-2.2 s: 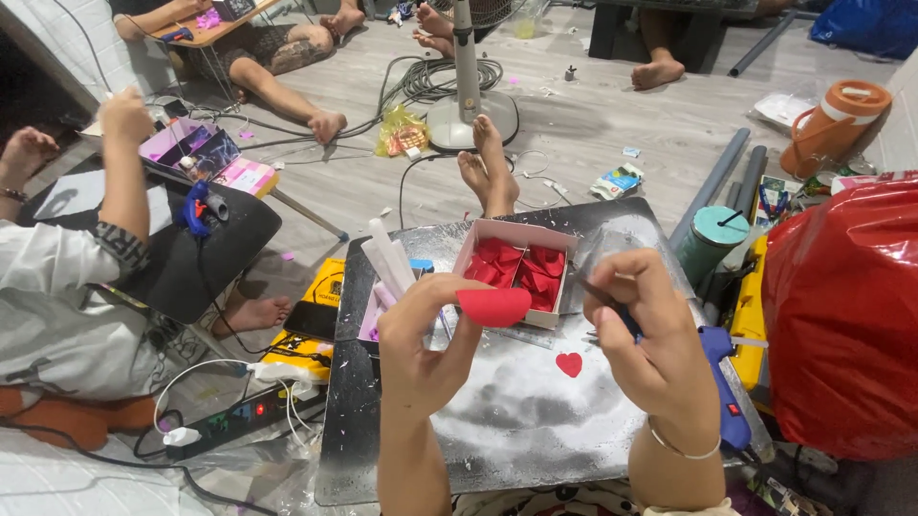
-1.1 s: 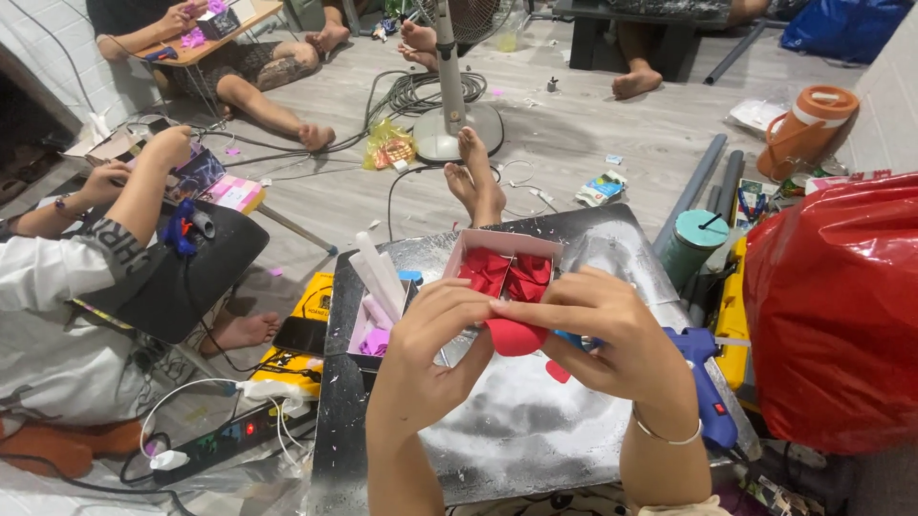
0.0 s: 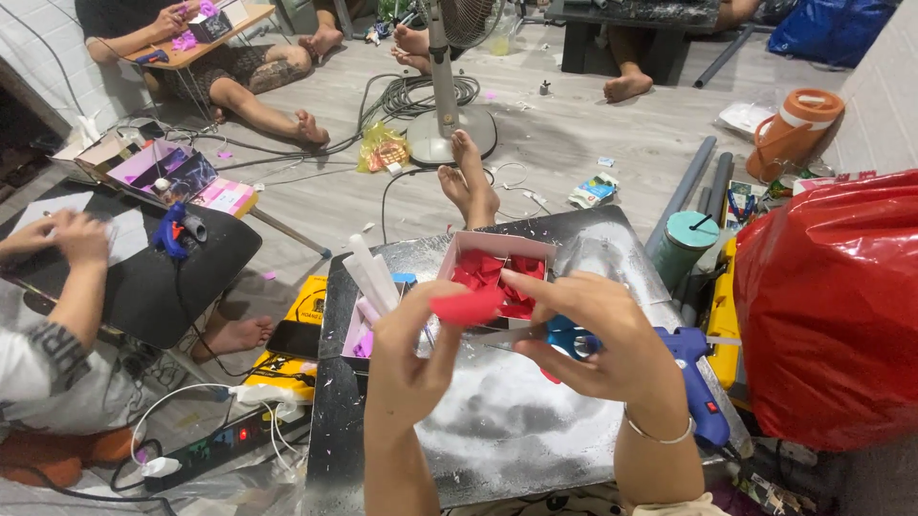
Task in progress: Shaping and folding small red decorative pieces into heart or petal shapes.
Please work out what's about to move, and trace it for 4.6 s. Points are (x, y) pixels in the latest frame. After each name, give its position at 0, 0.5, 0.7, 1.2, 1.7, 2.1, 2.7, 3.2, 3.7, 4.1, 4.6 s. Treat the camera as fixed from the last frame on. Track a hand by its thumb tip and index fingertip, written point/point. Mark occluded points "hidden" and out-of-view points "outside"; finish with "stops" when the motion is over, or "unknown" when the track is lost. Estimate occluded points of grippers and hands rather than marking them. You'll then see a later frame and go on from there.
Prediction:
red paper petal: (466, 307) (508, 348) (501, 341) (491, 314) (487, 357) (502, 359) (482, 318) (522, 371) (508, 346) (483, 316) (511, 359)
blue-handled scissors: (552, 334) (567, 346) (565, 347) (554, 329) (564, 347) (562, 360) (575, 332) (570, 364) (572, 359) (569, 358) (565, 356)
left hand: (468, 323)/(477, 299) (492, 354)/(503, 324) (492, 354)/(499, 323) (479, 334)/(488, 313) (480, 376)/(494, 340) (493, 370)/(499, 344) (470, 340)/(481, 318) (498, 376)/(501, 364) (483, 356)/(491, 343) (480, 330)/(488, 330) (488, 363)/(499, 343)
right hand: (516, 355)/(509, 283) (532, 354)/(496, 324) (526, 345)/(493, 321) (535, 322)/(529, 305) (531, 369)/(506, 305) (517, 365)/(491, 333) (547, 337)/(551, 309) (544, 389)/(501, 339) (514, 350)/(489, 319) (511, 317)/(499, 303) (532, 377)/(501, 326)

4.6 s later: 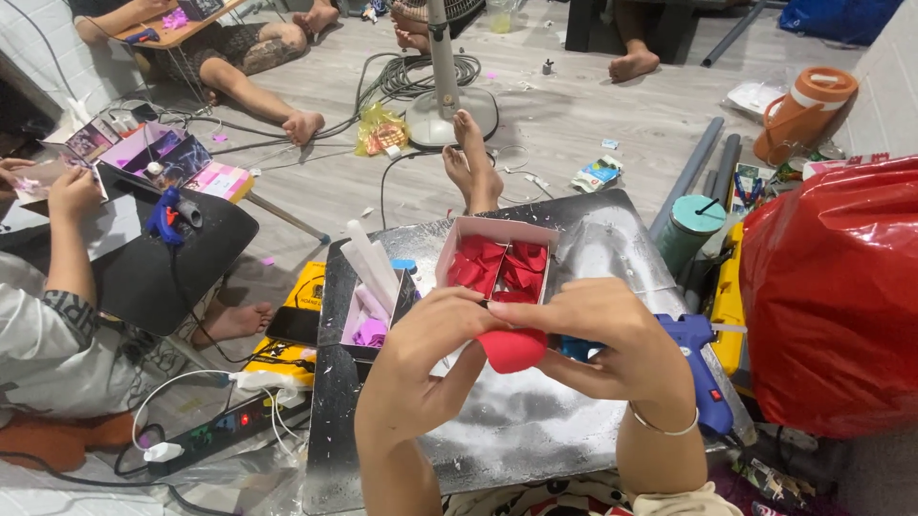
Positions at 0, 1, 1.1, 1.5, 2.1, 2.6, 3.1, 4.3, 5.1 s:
red paper petal: (512, 348) (524, 366) (524, 368) (523, 349) (492, 297) (500, 354) (503, 363) (501, 357) (508, 349)
left hand: (489, 352)/(500, 332) (489, 361)/(502, 349) (490, 362)/(503, 350) (493, 350)/(501, 336) (493, 317)/(506, 316) (481, 356)/(491, 331) (486, 365)/(501, 337) (480, 357)/(492, 334) (484, 351)/(501, 326)
right hand: (533, 367)/(502, 315) (527, 376)/(496, 339) (523, 376)/(494, 343) (531, 362)/(494, 321) (511, 309)/(507, 288) (516, 359)/(483, 320) (515, 365)/(490, 336) (514, 367)/(486, 322) (518, 359)/(493, 317)

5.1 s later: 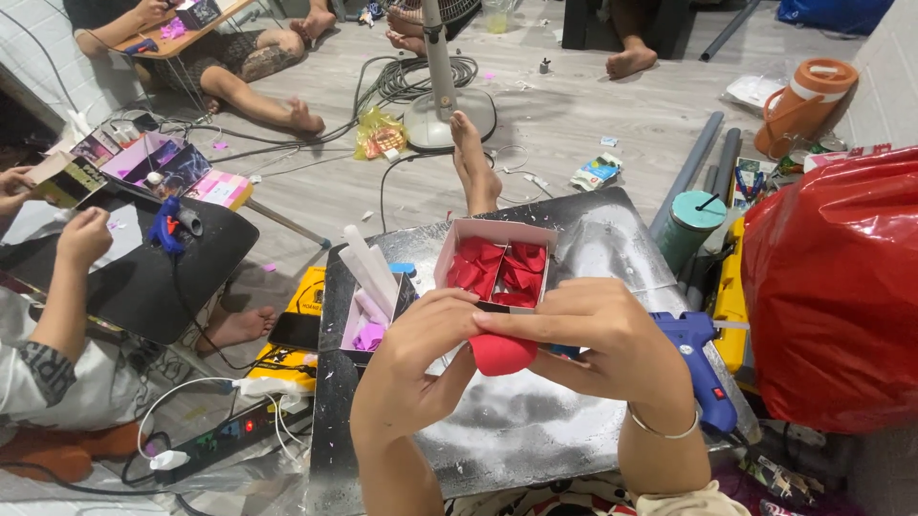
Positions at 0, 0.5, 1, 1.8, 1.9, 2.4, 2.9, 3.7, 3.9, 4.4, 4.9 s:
red paper petal: (502, 353) (505, 351) (507, 357) (503, 336) (499, 330) (472, 321) (519, 374) (515, 383) (512, 390) (503, 360) (496, 350)
blue-handled scissors: (562, 350) (567, 349) (567, 355) (576, 350) (581, 350) (570, 345) (578, 366) (572, 370) (573, 376) (573, 363) (571, 361)
left hand: (478, 354)/(494, 330) (481, 354)/(497, 324) (483, 358)/(498, 330) (487, 345)/(492, 326) (486, 351)/(490, 342) (461, 340)/(481, 324) (495, 378)/(497, 359) (491, 382)/(498, 364) (488, 384)/(505, 357) (484, 362)/(493, 341) (483, 352)/(496, 331)
right hand: (512, 362)/(485, 321) (516, 353)/(487, 320) (513, 365)/(488, 326) (516, 342)/(491, 312) (516, 329)/(498, 306) (528, 371)/(525, 293) (521, 383)/(495, 345) (519, 393)/(493, 356) (516, 393)/(492, 360) (509, 358)/(482, 331) (506, 347)/(489, 327)

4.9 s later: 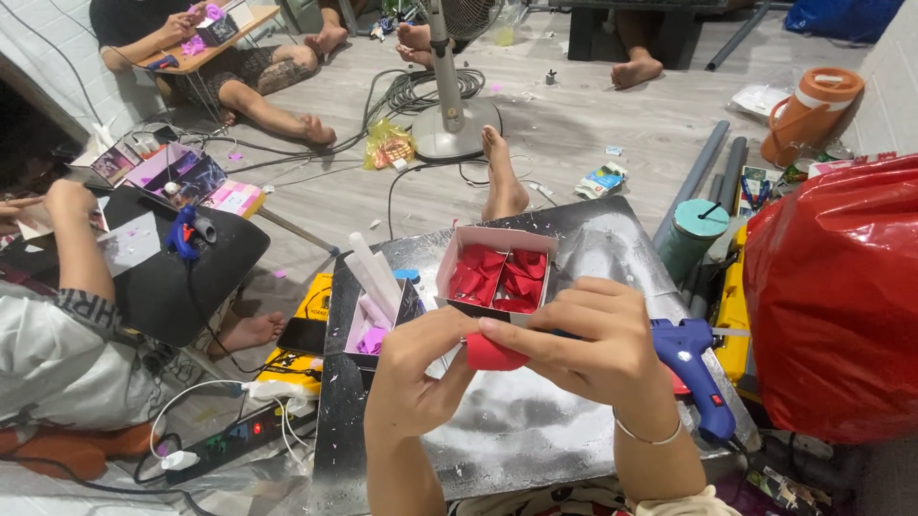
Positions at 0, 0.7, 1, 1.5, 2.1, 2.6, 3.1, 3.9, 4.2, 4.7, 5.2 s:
red paper petal: (495, 351) (492, 371) (500, 381) (506, 382) (505, 383) (500, 378) (501, 377) (501, 376) (506, 381) (500, 364) (473, 321)
left hand: (483, 354)/(495, 333) (485, 380)/(497, 358) (495, 386)/(508, 352) (487, 379)/(511, 350) (500, 387)/(514, 354) (496, 378)/(501, 352) (492, 376)/(499, 352) (491, 381)/(496, 355) (489, 384)/(503, 353) (495, 370)/(499, 340) (462, 338)/(478, 310)
right hand: (505, 349)/(488, 329) (524, 384)/(503, 322) (520, 383)/(501, 356) (522, 385)/(494, 354) (521, 383)/(493, 352) (517, 378)/(491, 351) (520, 377)/(491, 352) (515, 381)/(487, 344) (516, 387)/(488, 356) (510, 356)/(492, 337) (534, 382)/(547, 338)

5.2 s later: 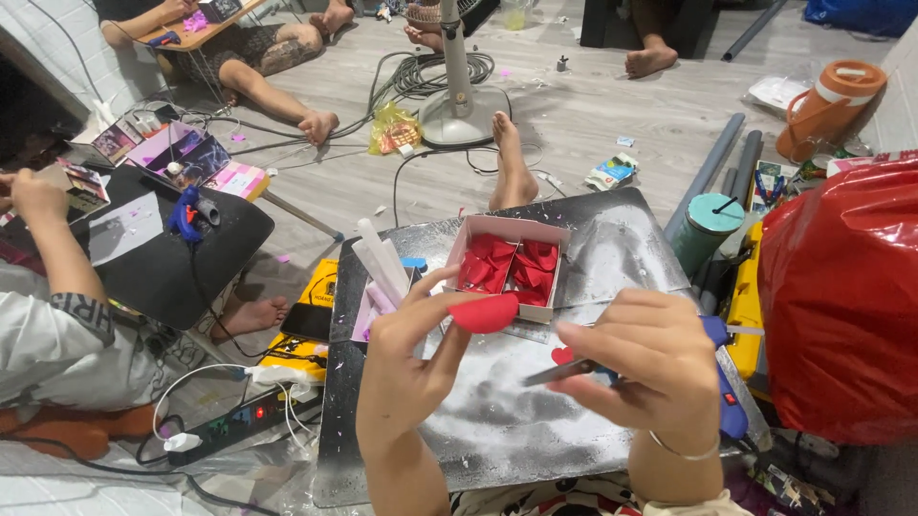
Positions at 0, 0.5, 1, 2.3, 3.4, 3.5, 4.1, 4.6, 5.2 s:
red paper petal: (483, 312) (528, 376) (514, 325) (517, 392) (508, 368) (507, 366) (467, 324) (531, 380) (486, 332)
blue-handled scissors: (588, 367) (592, 380) (581, 342) (588, 384) (591, 349) (591, 352) (581, 346) (597, 374) (625, 331)
left hand: (471, 330)/(488, 302) (491, 381)/(524, 352) (496, 348)/(517, 324) (505, 396)/(520, 362) (511, 371)/(518, 351) (510, 371)/(519, 350) (476, 341)/(493, 313) (502, 387)/(521, 365) (480, 346)/(491, 318)
right hand: (546, 378)/(561, 333) (525, 379)/(500, 345) (524, 341)/(526, 334) (536, 391)/(507, 356) (528, 357)/(520, 343) (526, 355)/(522, 346) (540, 365)/(537, 286) (540, 384)/(505, 350) (581, 336)/(579, 280)

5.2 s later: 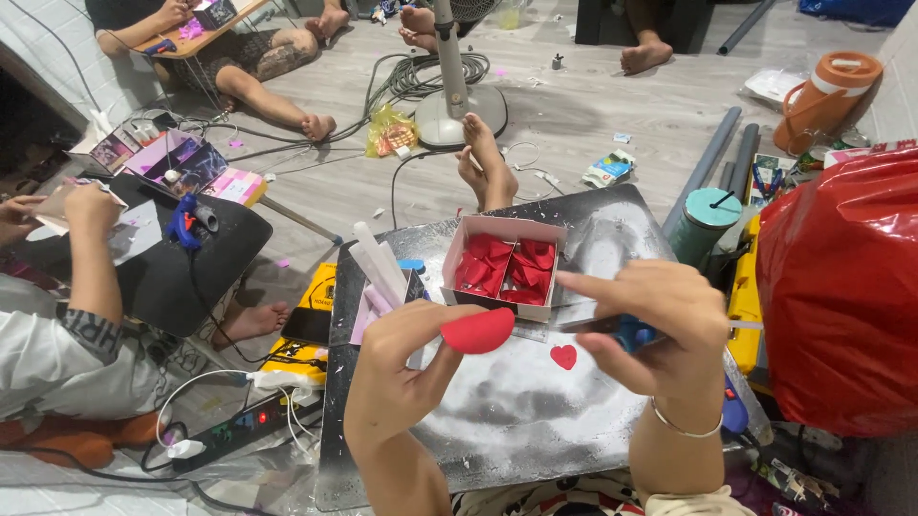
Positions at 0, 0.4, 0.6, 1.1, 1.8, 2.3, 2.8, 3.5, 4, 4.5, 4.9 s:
red paper petal: (478, 331) (478, 332) (455, 315) (503, 364) (504, 368) (507, 375) (512, 386) (517, 393) (512, 390) (514, 378) (496, 336)
blue-handled scissors: (614, 327) (558, 339) (564, 340) (571, 355) (566, 357) (568, 360) hidden hidden hidden hidden (577, 343)
left hand: (472, 346)/(482, 317) (483, 350)/(494, 319) (465, 328)/(477, 307) (482, 372)/(493, 344) (486, 372)/(497, 349) (480, 377)/(497, 350) (474, 384)/(496, 364) (499, 393)/(514, 364) (495, 384)/(505, 362) (492, 368)/(499, 355) (489, 344)/(501, 330)
right hand: (571, 333)/(567, 278) (523, 361)/(499, 305) (529, 363)/(508, 295) (515, 364)/(488, 334) (512, 375)/(480, 337) (510, 374)/(483, 350) (515, 379)/(489, 358) (520, 390)/(494, 369) (511, 384)/(490, 364) (517, 367)/(496, 348) (512, 351)/(524, 339)

